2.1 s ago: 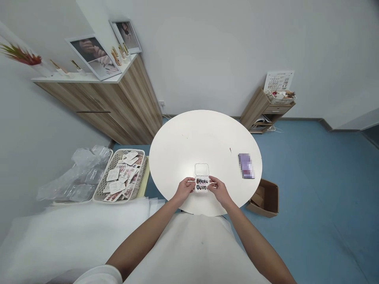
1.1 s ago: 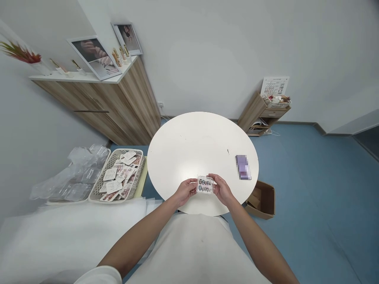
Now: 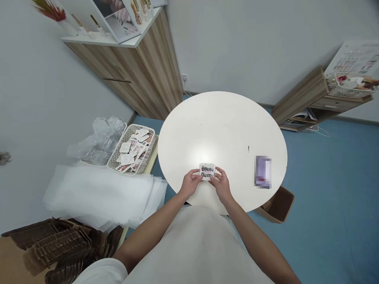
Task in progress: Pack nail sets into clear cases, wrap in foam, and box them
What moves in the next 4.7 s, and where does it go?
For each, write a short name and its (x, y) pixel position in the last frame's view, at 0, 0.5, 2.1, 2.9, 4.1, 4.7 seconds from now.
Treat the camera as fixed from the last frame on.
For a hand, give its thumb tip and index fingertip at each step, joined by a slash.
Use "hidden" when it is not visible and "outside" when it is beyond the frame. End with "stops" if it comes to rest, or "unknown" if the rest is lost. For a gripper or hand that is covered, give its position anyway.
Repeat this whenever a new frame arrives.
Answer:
clear plastic case with dark nail set: (207, 172) (174, 156) (166, 143) stops
white foam sheet: (101, 194) (101, 194) (101, 194) (101, 194) (87, 196) (87, 194)
left hand: (203, 176)/(201, 171) (170, 161)/(169, 156) (167, 175)/(162, 168) (136, 220)/(134, 214) (114, 194)/(121, 193) (116, 198)/(121, 195)
right hand: (212, 177)/(216, 168) (176, 161)/(182, 155) (177, 173)/(182, 163) (149, 204)/(151, 198) (129, 204)/(118, 196) (116, 189)/(113, 187)

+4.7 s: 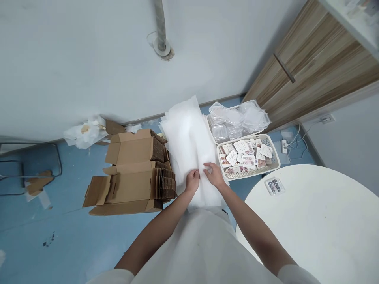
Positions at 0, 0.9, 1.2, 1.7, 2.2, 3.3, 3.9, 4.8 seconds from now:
clear plastic case with dark nail set: (275, 186) (275, 186) (275, 186) (275, 186) (275, 186) (275, 186) (277, 187) (292, 267)
white foam sheet: (192, 150) (200, 172) (235, 206) (293, 262) (313, 273) (306, 271) stops
left hand: (198, 171)/(200, 171) (204, 188)/(199, 175) (229, 215)/(224, 195) (267, 246)/(274, 237) (277, 250)/(288, 243) (266, 265)/(275, 257) (265, 188)/(268, 176) (272, 256)/(280, 249)
right hand: (207, 169)/(204, 163) (231, 200)/(231, 189) (264, 249)/(269, 237) outside outside outside/(297, 283) (269, 203)/(277, 197) (278, 279)/(288, 271)

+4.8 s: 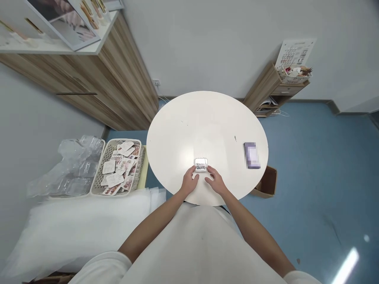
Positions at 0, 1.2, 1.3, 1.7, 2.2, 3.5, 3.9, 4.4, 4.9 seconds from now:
clear plastic case with dark nail set: (201, 165) (212, 169) (212, 169) (212, 169) (212, 169) hidden (206, 175) (206, 173) hidden
white foam sheet: (208, 154) (209, 155) (209, 155) (209, 158) (209, 155) (205, 164) stops
left hand: (197, 175)/(196, 166) (206, 196)/(207, 184) (202, 193)/(206, 185) (195, 187)/(202, 183) (196, 167)/(195, 161) (204, 187)/(204, 183) (195, 175)/(193, 177) (189, 175)/(188, 173) (202, 185)/(204, 173)
right hand: (206, 178)/(206, 167) (219, 187)/(216, 187) (218, 187)/(215, 188) (222, 193)/(221, 183) (225, 170)/(224, 167) (212, 187)/(210, 183) (213, 174)/(213, 174) (220, 172)/(221, 167) (210, 182)/(207, 173)

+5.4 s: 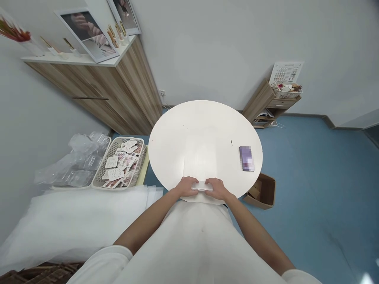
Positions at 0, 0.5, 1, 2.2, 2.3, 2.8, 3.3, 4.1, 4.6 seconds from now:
left hand: (197, 190)/(200, 184) (188, 174)/(186, 178) (186, 171)/(183, 166) (188, 174)/(184, 178) (187, 173)/(183, 177) (186, 175)/(183, 174) (197, 182)/(201, 174) (195, 185)/(195, 174) unknown
right hand: (206, 191)/(205, 185) (210, 173)/(210, 173) (214, 175)/(217, 165) (211, 171)/(212, 172) (213, 171)/(213, 172) (215, 171)/(218, 165) (211, 176)/(218, 169) (208, 179)/(206, 173) (205, 181)/(204, 174)

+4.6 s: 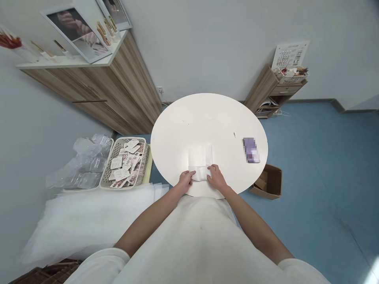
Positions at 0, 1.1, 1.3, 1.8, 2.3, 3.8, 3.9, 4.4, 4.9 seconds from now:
white foam sheet: (201, 170) (203, 166) (204, 166) (206, 177) (206, 175) (209, 168) (209, 169) (186, 160) (163, 153)
right hand: (209, 177)/(208, 169) (210, 176)/(207, 169) (209, 182)/(207, 167) (212, 188)/(208, 184) (212, 178)/(212, 182) (217, 177)/(215, 170) (217, 177)/(215, 170) (191, 170)/(190, 162) (166, 162)/(168, 154)

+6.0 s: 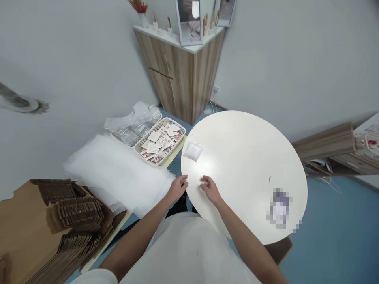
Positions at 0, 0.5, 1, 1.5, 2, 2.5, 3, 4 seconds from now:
flat brown cardboard box blank: (27, 233) (27, 233) (34, 232) (45, 220) (44, 224) (50, 227) (89, 214) (228, 188)
left hand: (187, 183)/(187, 175) (168, 203)/(168, 195) (39, 270)/(40, 253) (22, 283)/(33, 262) outside/(30, 271) outside outside (209, 192)/(211, 185)
right hand: (201, 184)/(202, 176) (180, 192)/(178, 187) (57, 241)/(63, 214) (30, 229)/(31, 219) outside/(32, 283) (34, 266)/(46, 221) (107, 224)/(104, 205) (257, 217)/(252, 207)

